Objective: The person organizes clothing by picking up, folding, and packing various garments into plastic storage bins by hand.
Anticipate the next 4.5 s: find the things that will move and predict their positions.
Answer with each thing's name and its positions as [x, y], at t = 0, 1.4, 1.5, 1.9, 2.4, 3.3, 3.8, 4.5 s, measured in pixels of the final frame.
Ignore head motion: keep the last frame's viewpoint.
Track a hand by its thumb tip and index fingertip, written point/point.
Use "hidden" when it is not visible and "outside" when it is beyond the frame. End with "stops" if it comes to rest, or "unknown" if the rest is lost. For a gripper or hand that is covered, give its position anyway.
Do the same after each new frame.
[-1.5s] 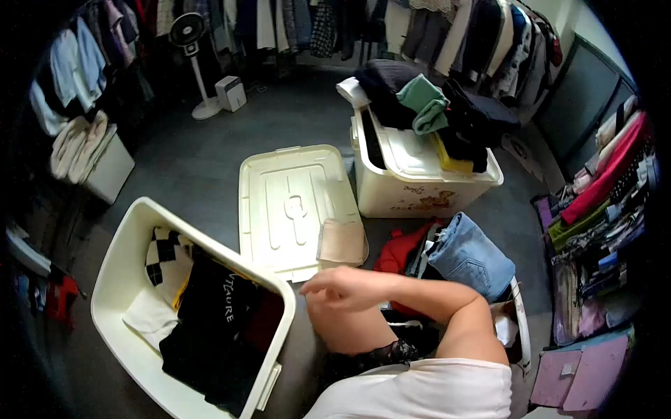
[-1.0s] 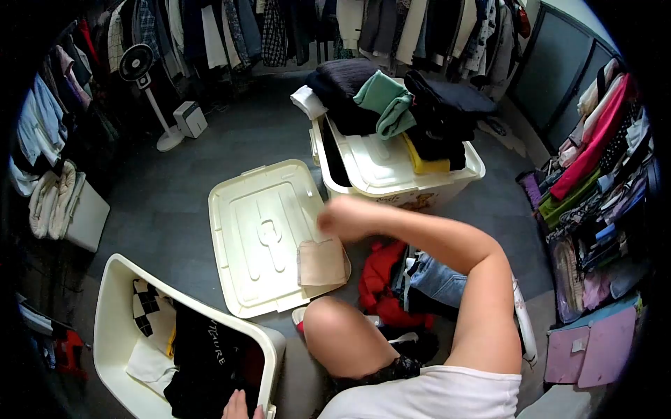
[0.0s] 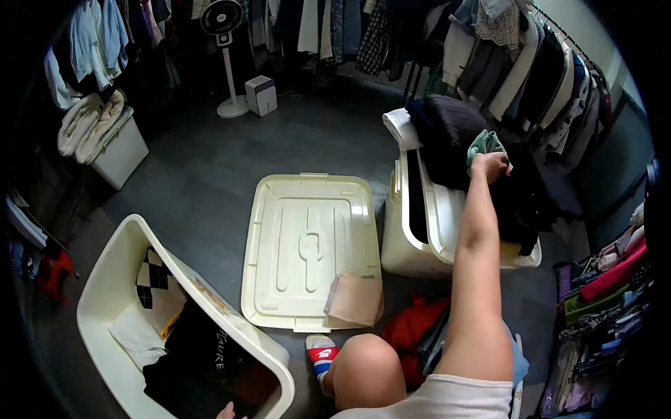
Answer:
green folded garment: [484, 147] [243, 386] [251, 379] [236, 385] [241, 380] stops
charcoal folded knitwear: [451, 126] [451, 126] [451, 126] [451, 126] [451, 126] [444, 124] [439, 148] outside
left hand: outside/[231, 404] outside outside outside [305, 397]/[281, 361] [298, 385]/[289, 362] [301, 396]/[289, 353] outside
right hand: [486, 153]/[498, 156] [248, 371]/[253, 362] [256, 364]/[253, 348] [268, 398]/[259, 394] [365, 199]/[357, 184] [461, 116]/[466, 106] [499, 108]/[490, 86] outside

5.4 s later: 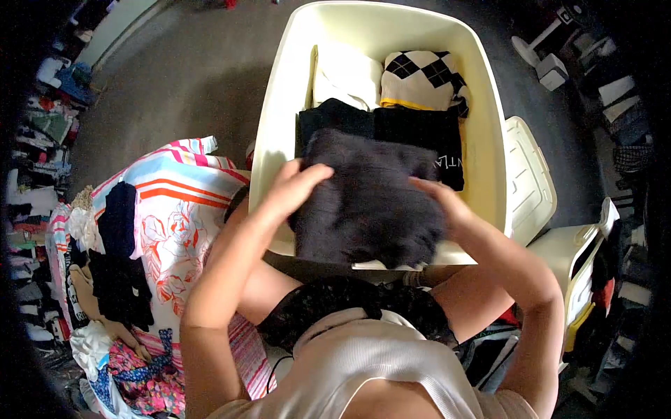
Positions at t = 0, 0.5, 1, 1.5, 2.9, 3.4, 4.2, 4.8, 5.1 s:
charcoal folded knitwear: [367, 201] [343, 203] [347, 197] hidden [345, 197] stops
black fuzzy sweater: hidden hidden [615, 250] [615, 250] [590, 229] [335, 230] [108, 212] stops
left hand: [331, 174]/[326, 178] [328, 228]/[340, 180] [309, 212]/[323, 178] [476, 276]/[508, 234] [556, 196]/[550, 171] [340, 342]/[351, 263] [98, 287]/[101, 284] [462, 274]/[494, 240] [473, 273]/[494, 228]
right hand: [413, 180]/[403, 189] [364, 215]/[365, 187] [374, 231]/[368, 226] [602, 256]/[607, 252] unknown

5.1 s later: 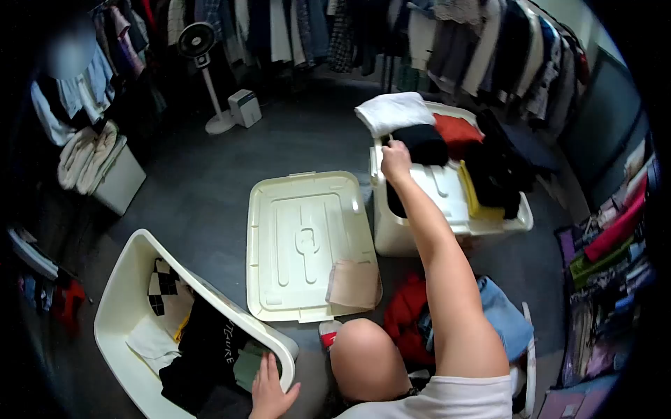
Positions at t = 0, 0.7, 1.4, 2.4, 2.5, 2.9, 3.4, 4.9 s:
white folded garment: [394, 111] [372, 101] outside [134, 349] [139, 349] [147, 339] stops
small black folded garment: [421, 142] [421, 142] [421, 142] [421, 142] [421, 142] [421, 142] [417, 143] [239, 412]
left hand: [299, 387]/[266, 354] [298, 385]/[271, 359] outside/[191, 408] [130, 373]/[118, 372] [133, 372]/[117, 365] [167, 368]/[152, 359] [274, 368]/[258, 337] outside/[208, 405]
right hand: [386, 159]/[384, 154] [394, 101]/[391, 99] [188, 353]/[188, 343] [146, 358]/[142, 340] [166, 360]/[160, 341] [217, 357]/[207, 348] [421, 158]/[422, 143] outside

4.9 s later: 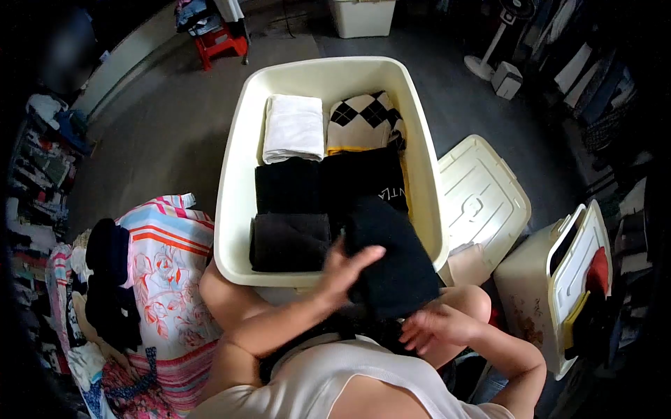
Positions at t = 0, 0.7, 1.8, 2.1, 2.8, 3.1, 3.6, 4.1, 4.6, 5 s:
small black folded garment: [390, 260] [381, 248] hidden hidden hidden [367, 230] stops
red knit sweater: [598, 272] [598, 272] [602, 267] [600, 270] [491, 221] [387, 303] [349, 77] [369, 113] [357, 106] [363, 113]
left hand: [379, 245]/[373, 228] [362, 244]/[356, 241] [363, 270]/[375, 261] [368, 270]/[381, 258] [403, 176]/[428, 173] [332, 277]/[362, 279] [238, 152]/[245, 144] [314, 181]/[307, 156] [321, 193]/[317, 165] [333, 217]/[332, 191]
right hand: [422, 314]/[406, 321] [449, 328]/[444, 315] [594, 269]/[603, 263] [594, 271]/[594, 271] [571, 230]/[567, 204] [468, 284]/[451, 277] [369, 97]/[385, 88] [364, 128]/[370, 134] [339, 125]/[345, 133] [351, 131]/[358, 103]

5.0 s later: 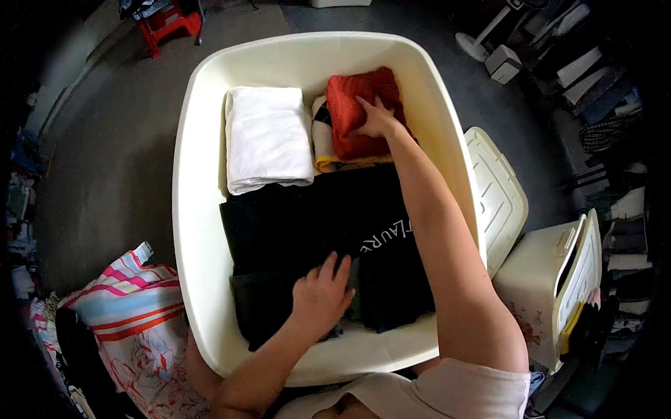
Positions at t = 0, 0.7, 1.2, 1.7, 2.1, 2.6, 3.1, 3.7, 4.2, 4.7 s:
black garment with silver buttons: hidden [604, 329] [604, 329] [604, 327] [613, 332] [617, 345] [532, 375] [596, 289] [578, 303] [578, 303]
bundle of dark folded trousers: hidden hidden [607, 361] [607, 361] [607, 361] [607, 361] [607, 361] [607, 361] [607, 361] [603, 342]
left hand: [349, 290]/[345, 256] [335, 290]/[332, 257] [416, 314]/[414, 290] [395, 341]/[392, 318] [410, 341]/[407, 318] [562, 355]/[565, 302] [530, 361]/[526, 343] [485, 337]/[503, 310] [468, 325]/[469, 303] [471, 325]/[470, 304]
right hand: [349, 139]/[357, 97] [481, 361]/[500, 345] [590, 364]/[606, 362] [595, 354]/[605, 347] unknown

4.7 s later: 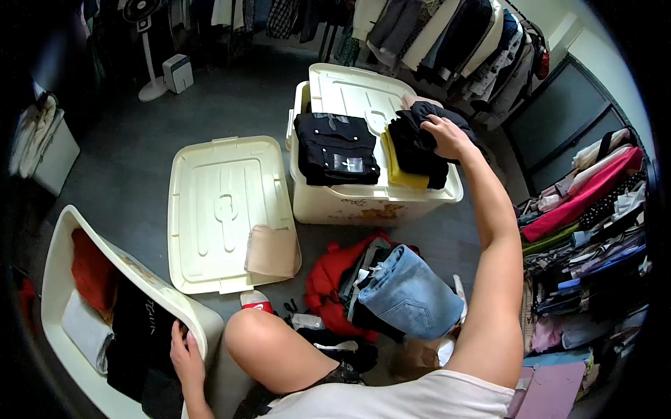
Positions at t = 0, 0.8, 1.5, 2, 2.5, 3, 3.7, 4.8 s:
bundle of dark folded trousers: [435, 126] [455, 111] [173, 418] outside outside [240, 384] [337, 140] [326, 141]
stack of black, yellow and white garments: [414, 161] [414, 161] [414, 161] [414, 161] [414, 161] [414, 161] [414, 161] [422, 146]
left hand: [188, 336]/[176, 321] [243, 324]/[226, 293] [143, 408]/[152, 372] outside outside [206, 391]/[199, 358] [283, 211]/[262, 170] [235, 345]/[210, 317]
right hand: [439, 147]/[421, 126] [476, 99]/[460, 67] outside outside/[189, 415] [242, 403]/[212, 410] [324, 378]/[278, 369] [358, 130]/[355, 134] [407, 163]/[400, 151]

